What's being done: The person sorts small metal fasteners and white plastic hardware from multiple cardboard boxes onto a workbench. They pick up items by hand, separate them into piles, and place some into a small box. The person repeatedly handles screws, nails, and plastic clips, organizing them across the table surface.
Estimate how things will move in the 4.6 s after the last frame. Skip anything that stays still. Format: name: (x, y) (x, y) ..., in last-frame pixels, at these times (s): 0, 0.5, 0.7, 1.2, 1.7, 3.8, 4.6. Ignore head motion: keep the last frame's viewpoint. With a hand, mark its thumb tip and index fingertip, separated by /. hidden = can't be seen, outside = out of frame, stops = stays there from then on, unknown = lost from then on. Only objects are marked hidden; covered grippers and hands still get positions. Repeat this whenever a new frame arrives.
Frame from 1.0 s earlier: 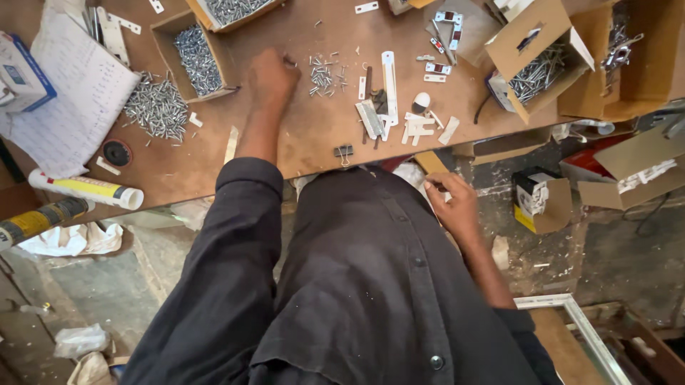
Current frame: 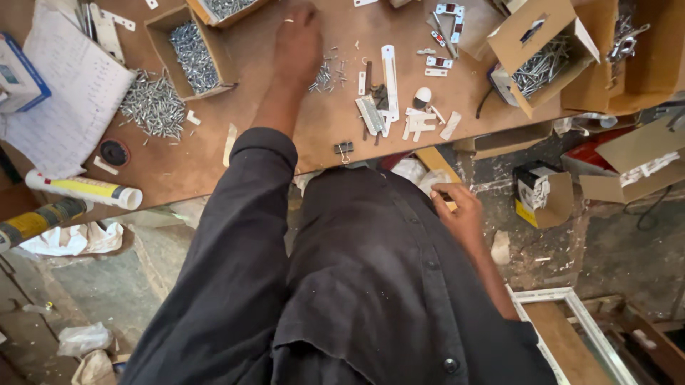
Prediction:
left hand: (317, 31)/(321, 16) (346, 84)/(342, 52) (345, 77)/(345, 58) (331, 82)/(328, 57) (307, 123)/(301, 103) unknown
right hand: (435, 192)/(436, 186) (431, 184)/(432, 176) (425, 185)/(427, 178) (427, 184)/(428, 178) (395, 158)/(400, 153) (365, 135)/(367, 129) (336, 66)/(333, 59)

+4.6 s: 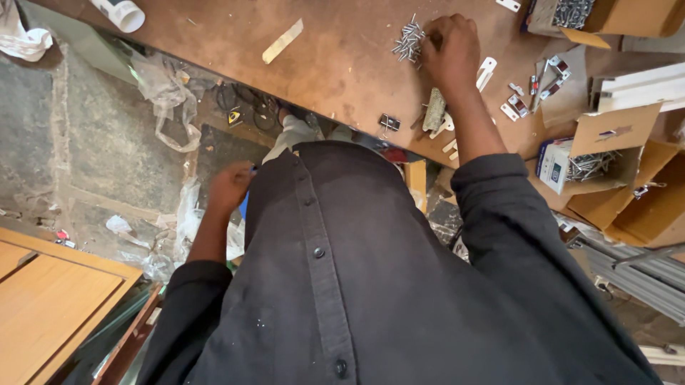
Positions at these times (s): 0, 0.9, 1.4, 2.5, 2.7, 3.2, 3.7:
left hand: (253, 173)/(250, 164) (243, 159)/(238, 150) (238, 168)/(237, 160) (239, 169)/(238, 161) (236, 175)/(235, 167) (244, 166)/(242, 156) (243, 163)/(238, 154)
right hand: (426, 42)/(430, 34) (443, 34)/(443, 31) (423, 36)/(427, 33) (417, 29)/(411, 18) (416, 37)/(404, 22) (429, 21)/(429, 18) (431, 36)/(425, 22)

